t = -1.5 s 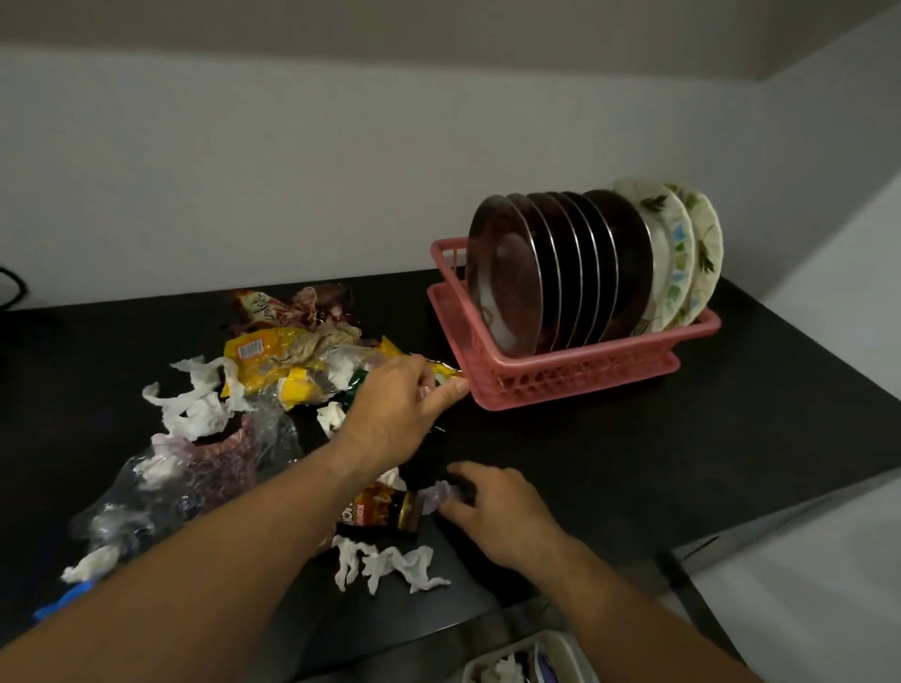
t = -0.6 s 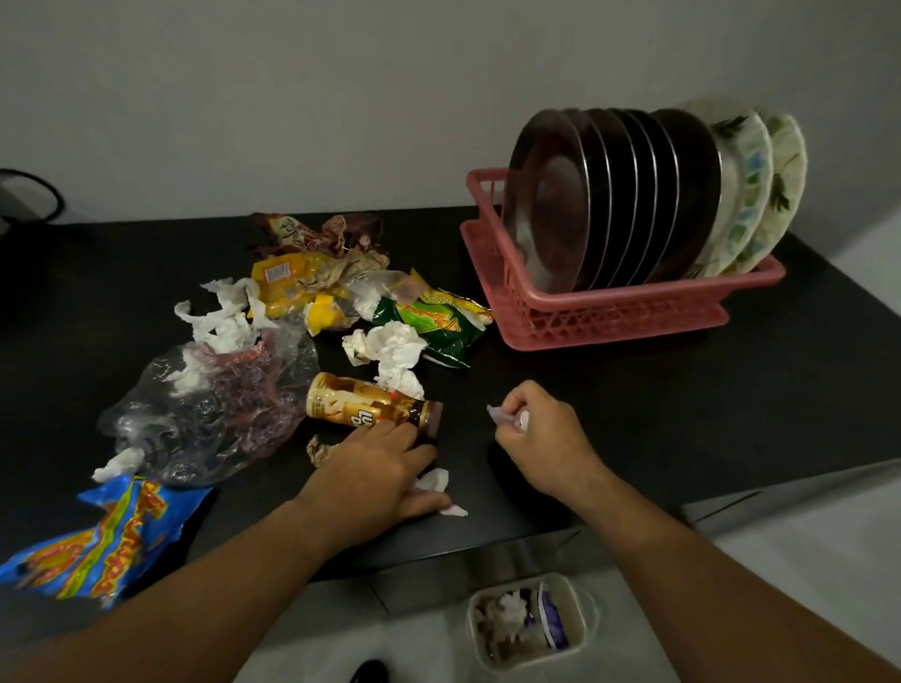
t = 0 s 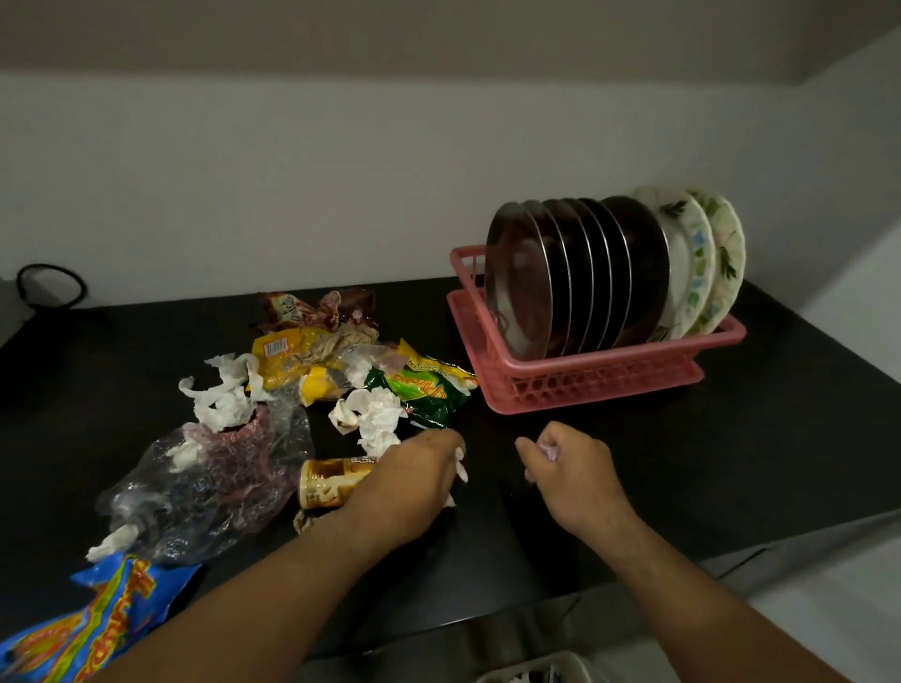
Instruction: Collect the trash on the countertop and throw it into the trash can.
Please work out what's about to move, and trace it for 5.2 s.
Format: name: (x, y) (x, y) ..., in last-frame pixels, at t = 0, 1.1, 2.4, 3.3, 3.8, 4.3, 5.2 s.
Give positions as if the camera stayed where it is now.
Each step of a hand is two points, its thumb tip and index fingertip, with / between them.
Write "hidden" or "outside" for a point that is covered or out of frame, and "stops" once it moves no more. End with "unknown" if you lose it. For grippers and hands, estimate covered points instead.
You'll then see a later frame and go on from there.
crumpled white tissue: (377, 410) (384, 411) (402, 382) (647, 568) outside outside hidden
left hand: (450, 454)/(466, 452) (387, 364)/(389, 381) (400, 340)/(391, 367) (676, 608)/(667, 594) outside outside outside
right hand: (519, 440)/(528, 462) (492, 443)/(486, 460) (520, 458)/(516, 476) (679, 559)/(673, 592) (697, 649)/outside outside (588, 682)/(574, 682)

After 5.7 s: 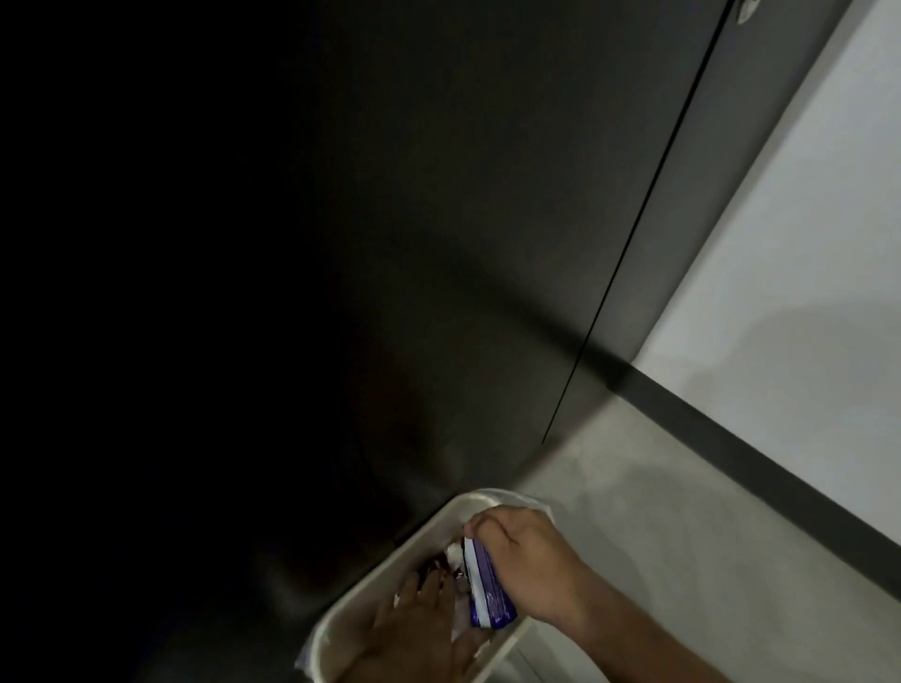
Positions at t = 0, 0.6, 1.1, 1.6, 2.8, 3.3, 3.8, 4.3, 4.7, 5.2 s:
left hand: (479, 632)/(455, 583) (528, 414)/(490, 440) unknown
right hand: (479, 516)/(465, 545) (555, 392)/(527, 429) unknown

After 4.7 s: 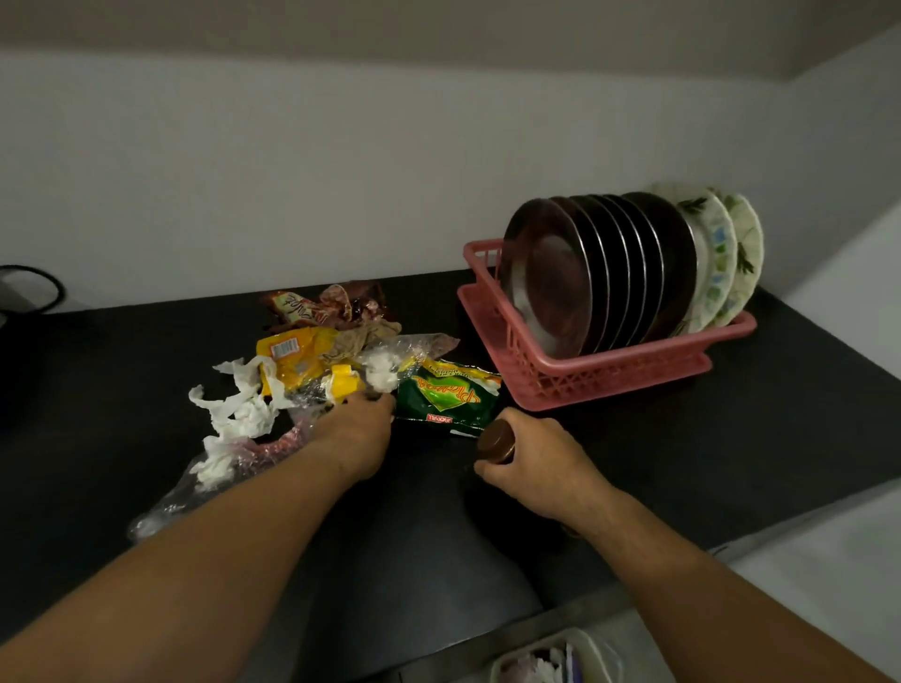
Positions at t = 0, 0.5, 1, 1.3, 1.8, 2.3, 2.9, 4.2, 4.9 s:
crumpled brown paper ball: hidden hidden (631, 522) (722, 628) hidden hidden hidden hidden hidden
brown coffee drink bottle: (497, 444) (524, 421) (752, 589) outside outside (571, 678) (565, 682) outside outside
left hand: (375, 432)/(386, 400) (404, 432)/(394, 424) (639, 529)/(630, 533) (726, 631)/(719, 634) (628, 680)/outside outside outside/(561, 671) outside/(655, 648) outside/(862, 609)
right hand: (473, 466)/(483, 440) (484, 430)/(509, 414) (685, 531)/(700, 519) (786, 639)/(796, 634) outside outside/(572, 663) outside (667, 661)/(657, 622) outside/(884, 568)

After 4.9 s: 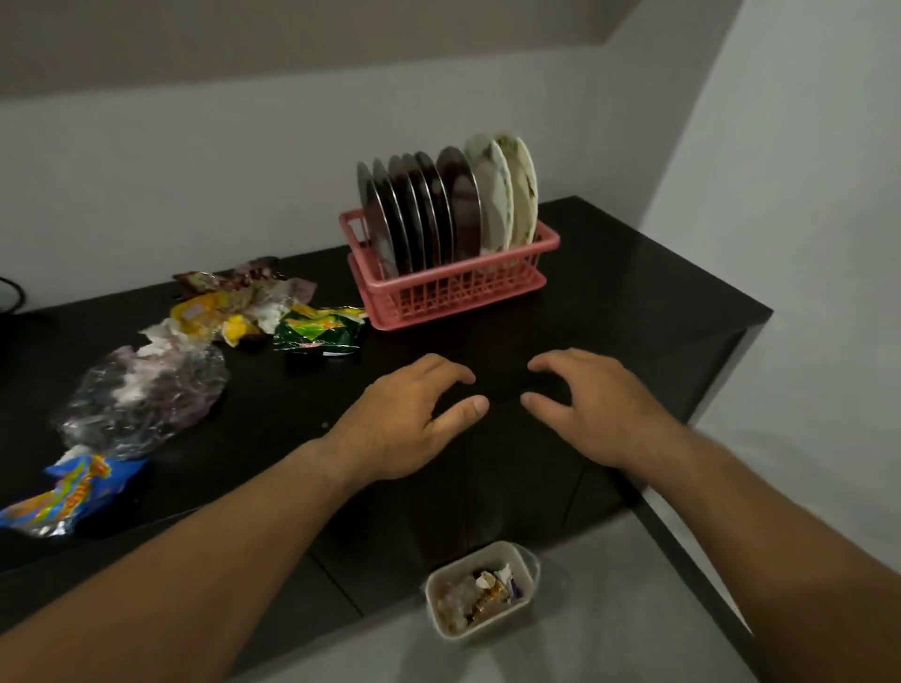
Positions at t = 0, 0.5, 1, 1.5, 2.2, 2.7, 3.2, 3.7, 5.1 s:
clear pinkish plastic bag: (145, 397) (145, 397) (202, 397) (243, 403) (247, 392) (254, 377) (254, 374) (284, 363) (195, 358)
left hand: (485, 400)/(482, 372) (296, 379)/(310, 358) (171, 405)/(191, 350) (218, 391)/(235, 355) (230, 353)/(256, 337) (249, 340)/(246, 328) (246, 309)/(264, 298) (263, 320)/(266, 302) (162, 372)/(171, 305)
right hand: (518, 392)/(521, 356) (343, 372)/(358, 338) (195, 388)/(212, 356) (228, 390)/(256, 367) (240, 368)/(267, 346) (253, 358)/(280, 337) (253, 353)/(278, 333) (274, 362)/(299, 341) (89, 446)/(137, 414)

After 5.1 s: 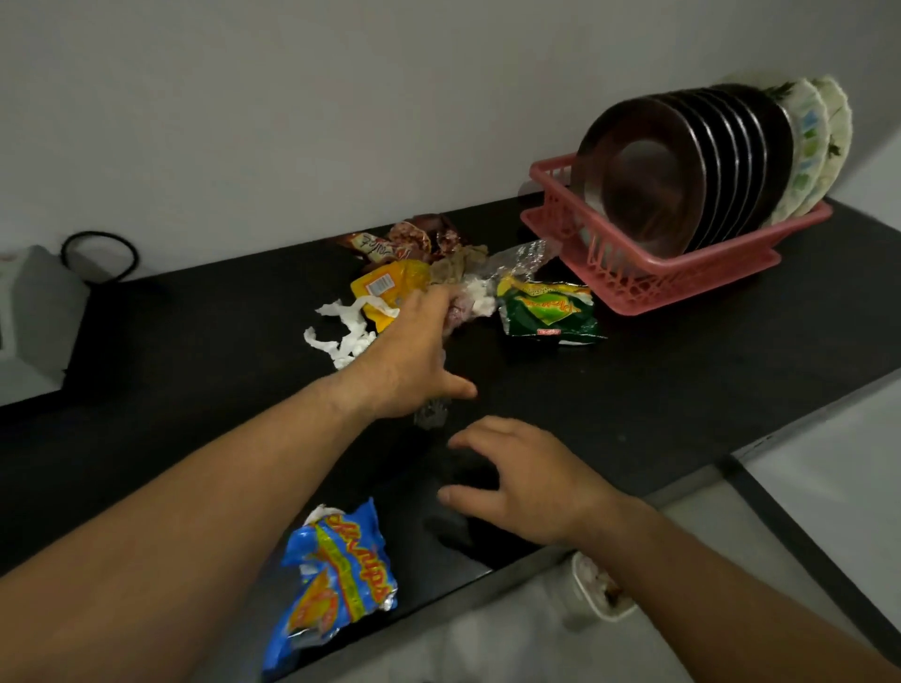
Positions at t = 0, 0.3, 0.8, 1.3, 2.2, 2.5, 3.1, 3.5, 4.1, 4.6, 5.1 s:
clear pinkish plastic bag: (445, 352) (396, 335) (390, 341) (424, 370) (786, 409) (816, 436) (725, 537) (635, 565) (630, 571) (628, 579) (631, 556)
blue snack wrapper: (335, 580) (315, 583) (358, 517) (455, 446) (846, 418) (865, 441) (768, 534) (644, 533) (622, 562) stops
small white tissue scrap: (321, 514) (319, 504) (317, 490) hidden hidden hidden hidden hidden hidden hidden hidden
left hand: (480, 383)/(463, 291) (395, 353)/(413, 305) (386, 361)/(402, 319) (429, 343)/(450, 333) (804, 400)/(819, 395) (859, 477)/(839, 418) (736, 550)/(727, 510) (633, 568)/(631, 547) (640, 574)/(629, 561) (632, 573)/(626, 569) (694, 539)/(674, 529)
right hand: (437, 490)/(441, 435) (303, 618)/(281, 500) (345, 526)/(346, 488) (451, 453)/(456, 442) (866, 389)/(860, 370) (860, 427)/(887, 423) (790, 521)/(797, 525) (662, 541)/(659, 540) (643, 584)/(638, 559) (653, 567)/(649, 555) (709, 546)/(698, 512)

